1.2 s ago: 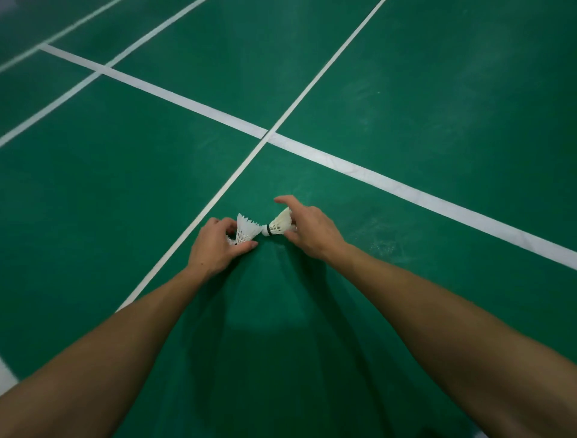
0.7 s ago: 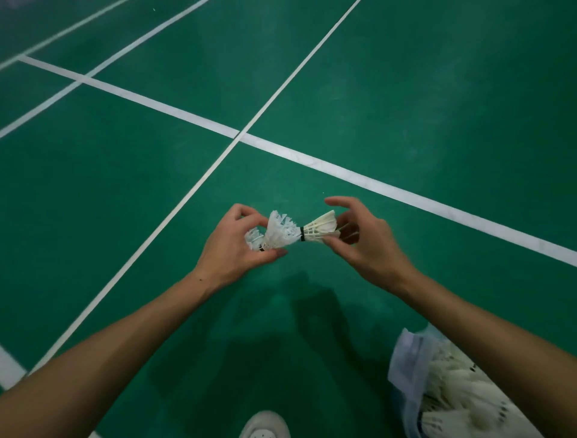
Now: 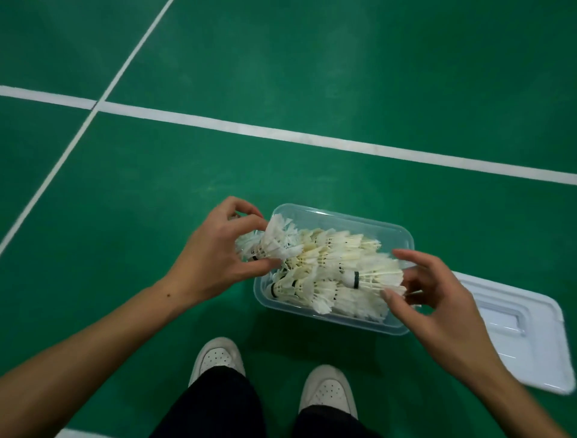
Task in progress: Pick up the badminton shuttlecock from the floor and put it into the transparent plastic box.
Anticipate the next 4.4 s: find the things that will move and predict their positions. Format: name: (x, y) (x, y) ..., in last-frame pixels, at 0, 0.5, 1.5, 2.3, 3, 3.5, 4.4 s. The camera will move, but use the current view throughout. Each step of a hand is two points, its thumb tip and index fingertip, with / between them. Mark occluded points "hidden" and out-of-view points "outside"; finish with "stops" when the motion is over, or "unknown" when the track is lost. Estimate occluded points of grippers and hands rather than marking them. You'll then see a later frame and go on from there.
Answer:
cream feather shuttlecock: (375, 279) (318, 287) (327, 286) stops
white feather shuttlecock: (278, 239) (292, 264) (367, 260) (338, 293) (342, 295) stops
white feather shuttlecock: (250, 245) (262, 267) (289, 246) (282, 268) (325, 251) (391, 285) (367, 298)
left hand: (280, 264)/(269, 233) (291, 284)/(286, 255) (315, 272)/(312, 232) (302, 305)/(308, 241) (333, 274)/(356, 201) (291, 298)/(301, 246) (316, 310)/(312, 274)
right hand: (384, 297)/(393, 255) (323, 303)/(329, 263) (378, 279)/(402, 230) (340, 315)/(350, 266) (328, 260)/(341, 221) (406, 298)/(424, 260) (361, 312)/(361, 261)

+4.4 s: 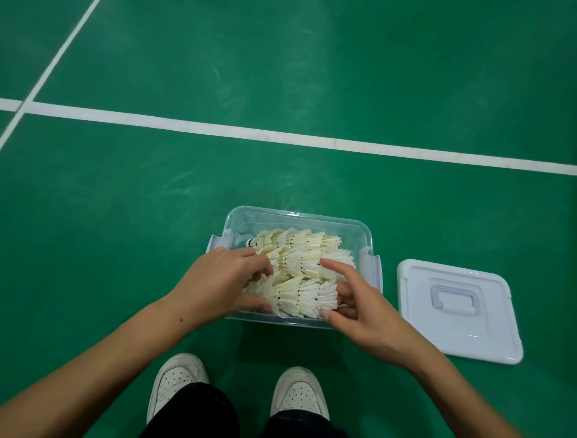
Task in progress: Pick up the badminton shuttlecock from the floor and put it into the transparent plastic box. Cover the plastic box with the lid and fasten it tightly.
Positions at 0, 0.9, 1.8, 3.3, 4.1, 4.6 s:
white plastic lid with handle: (458, 310) (458, 310) (482, 305) (298, 268) stops
left hand: (277, 315)/(272, 278) (455, 275)/(422, 225) (463, 315)/(432, 266) (235, 259)/(219, 237) (235, 258)/(226, 249) (232, 253)/(222, 259)
right hand: (322, 312)/(320, 260) (475, 272)/(488, 243) (522, 319)/(543, 305) (362, 272)/(378, 253) (360, 276)/(365, 264) (364, 269)/(372, 278)

